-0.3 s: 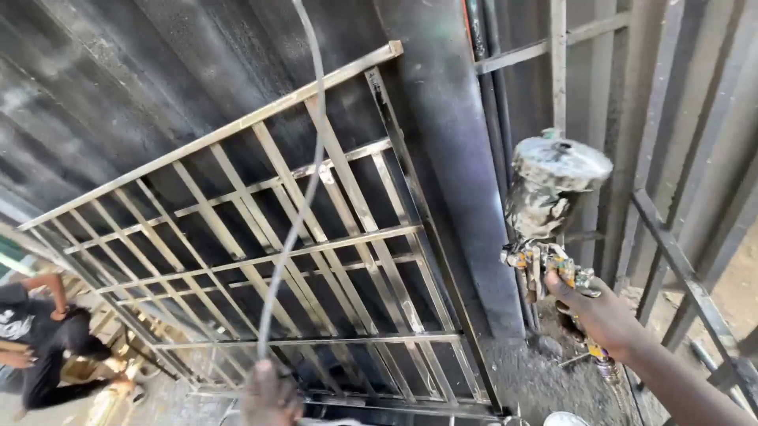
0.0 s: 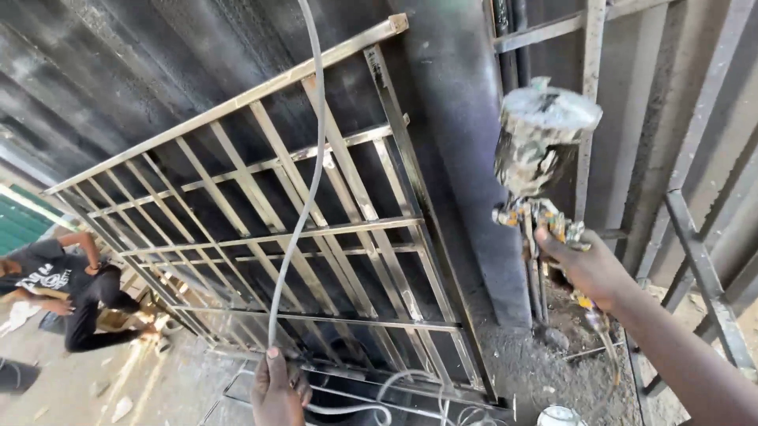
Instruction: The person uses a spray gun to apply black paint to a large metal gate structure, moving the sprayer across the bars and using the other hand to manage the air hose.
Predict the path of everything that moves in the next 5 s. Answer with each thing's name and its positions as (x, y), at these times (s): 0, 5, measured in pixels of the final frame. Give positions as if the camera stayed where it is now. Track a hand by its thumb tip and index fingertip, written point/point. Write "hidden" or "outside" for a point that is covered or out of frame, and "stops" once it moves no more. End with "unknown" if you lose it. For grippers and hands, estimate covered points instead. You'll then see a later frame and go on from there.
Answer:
paint-stained metal spray gun: (535, 189) (559, 289)
right hand: (536, 233)/(550, 243) (547, 334)/(552, 353)

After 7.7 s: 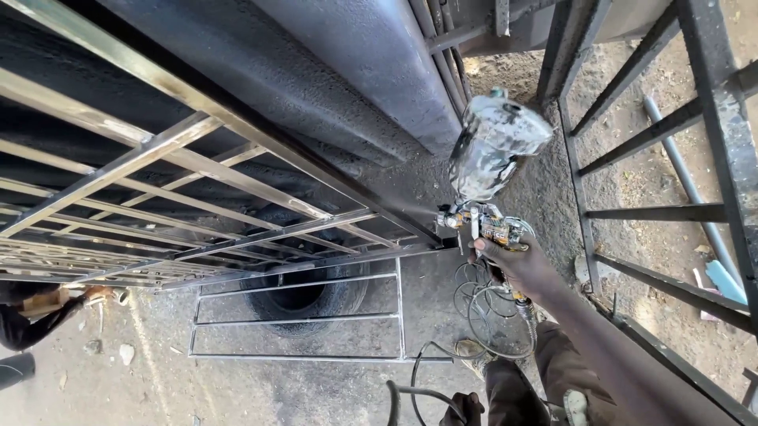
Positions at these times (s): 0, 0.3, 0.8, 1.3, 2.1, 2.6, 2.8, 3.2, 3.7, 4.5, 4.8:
paint-stained metal spray gun: (486, 199) (497, 200) (470, 140) (452, 134) hidden hidden (136, 129) hidden hidden hidden hidden
long gray air hose: hidden hidden hidden (238, 247) outside outside outside hidden hidden outside outside
right hand: (483, 250)/(498, 265) (491, 252)/(494, 263) (454, 197)/(462, 223) (445, 209)/(492, 201) (86, 92)/(154, 95) (9, 199)/(154, 227) (207, 236)/(289, 221) unknown

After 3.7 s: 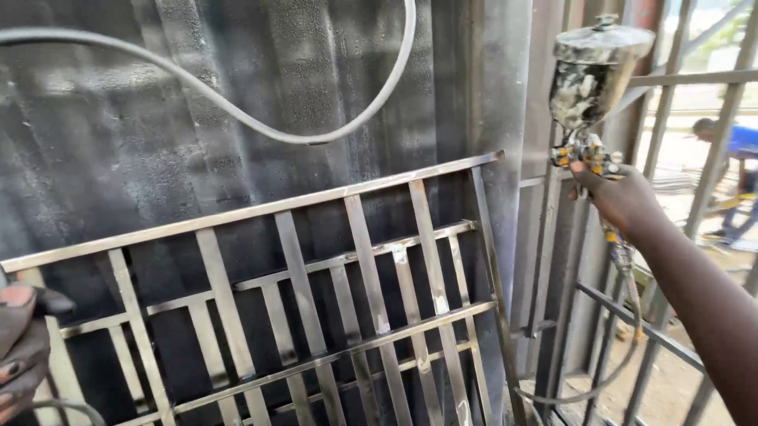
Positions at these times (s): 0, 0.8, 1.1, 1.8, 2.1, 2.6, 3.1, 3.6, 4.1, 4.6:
paint-stained metal spray gun: (583, 133) (527, 167) (554, 152) (450, 171) (384, 184) (323, 205) (471, 181) (526, 162) (347, 200) (216, 231)
long gray air hose: (83, 61) (43, 67) (63, 62) outside outside outside outside outside outside outside
right hand: (573, 165)/(572, 193) (525, 197)/(532, 242) (534, 184)/(555, 213) (441, 202)/(446, 243) (381, 221)/(386, 260) (329, 245)/(332, 277) (463, 219)/(466, 235) (506, 215)/(516, 194) (340, 250)/(343, 257) (212, 286)/(218, 299)

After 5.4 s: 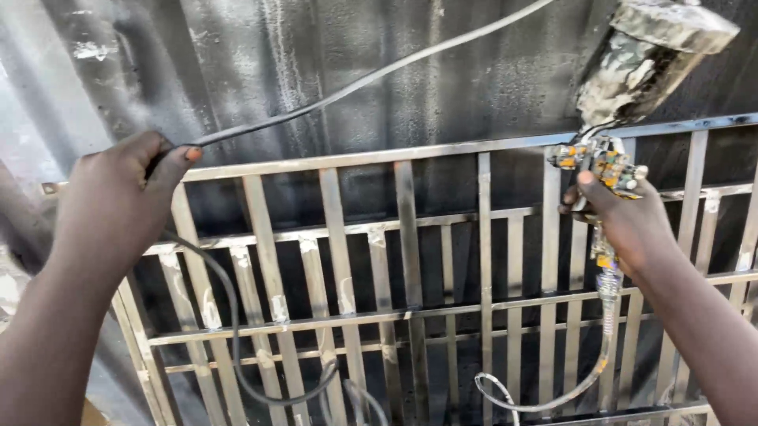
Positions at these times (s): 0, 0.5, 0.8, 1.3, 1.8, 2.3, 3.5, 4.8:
paint-stained metal spray gun: (610, 128) (445, 156) (364, 163) (254, 169) (175, 162) (154, 168) (449, 163) (194, 190)
long gray air hose: (225, 135) (145, 116) (94, 109) (45, 112) (46, 109) (41, 112) (94, 125) (53, 111)
left hand: (193, 148)/(163, 192) (125, 126)/(77, 156) (72, 121)/(41, 161) (14, 118)/outside (9, 112)/(16, 138) (5, 116)/(14, 142) (59, 133)/(44, 168) (19, 119)/(9, 148)
right hand: (579, 174)/(578, 179) (423, 201)/(431, 203) (346, 207)/(353, 212) (242, 216)/(248, 230) (167, 209)/(180, 215) (146, 216)/(160, 219) (416, 203)/(427, 204) (180, 234)/(187, 256)

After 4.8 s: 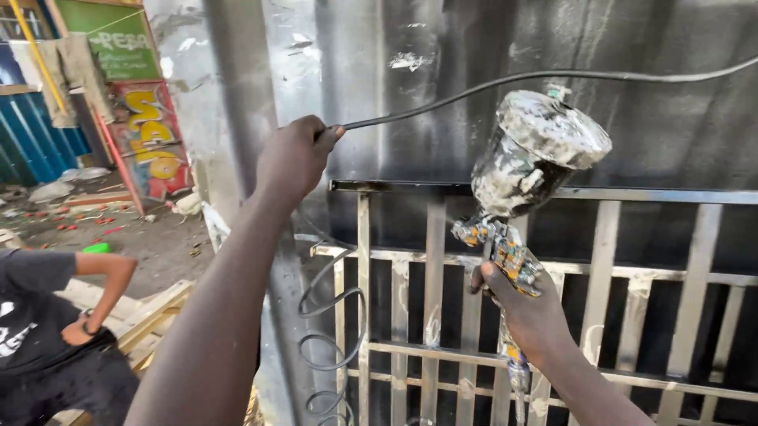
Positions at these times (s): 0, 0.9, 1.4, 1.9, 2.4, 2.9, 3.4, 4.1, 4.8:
paint-stained metal spray gun: (503, 217) (729, 210) outside outside outside outside outside outside outside
long gray air hose: (367, 122) (400, 130) (423, 137) (414, 132) (507, 147) (574, 150) (501, 147) (579, 228) (531, 264)
left hand: (341, 127)/(322, 152) (371, 137)/(346, 167) (394, 143)/(371, 179) (385, 138)/(375, 163) (482, 154)/(462, 187) (550, 156)/(525, 204) (482, 153)/(466, 189) (557, 243)/(542, 279) (509, 282)/(500, 318)
right hand: (486, 262)/(478, 284) (687, 260)/(675, 287) outside outside outside outside outside outside outside

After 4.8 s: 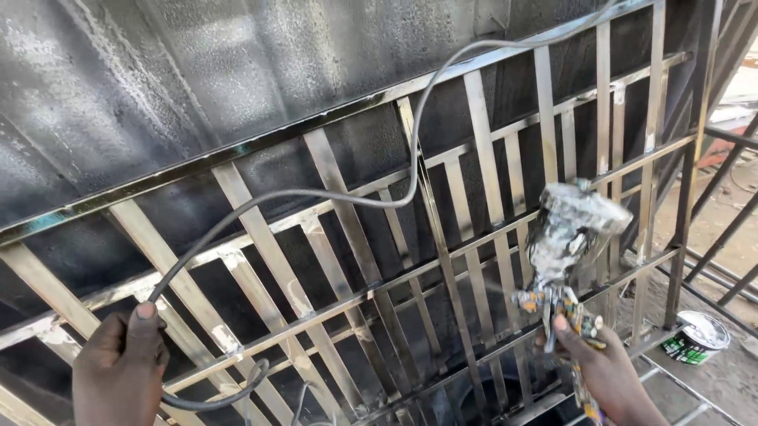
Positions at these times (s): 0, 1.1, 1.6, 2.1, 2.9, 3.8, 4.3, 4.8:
paint-stained metal spray gun: (557, 282) (541, 353) (540, 411) outside outside (481, 388) (468, 389) outside
long gray air hose: (178, 266) (293, 310) (411, 378) (416, 415) (400, 422) outside outside outside
left hand: (146, 304)/(157, 344) (263, 358)/(278, 382) (398, 418)/outside outside outside outside outside outside
right hand: (558, 322)/(543, 326) (520, 395)/(513, 395) outside outside outside outside outside outside

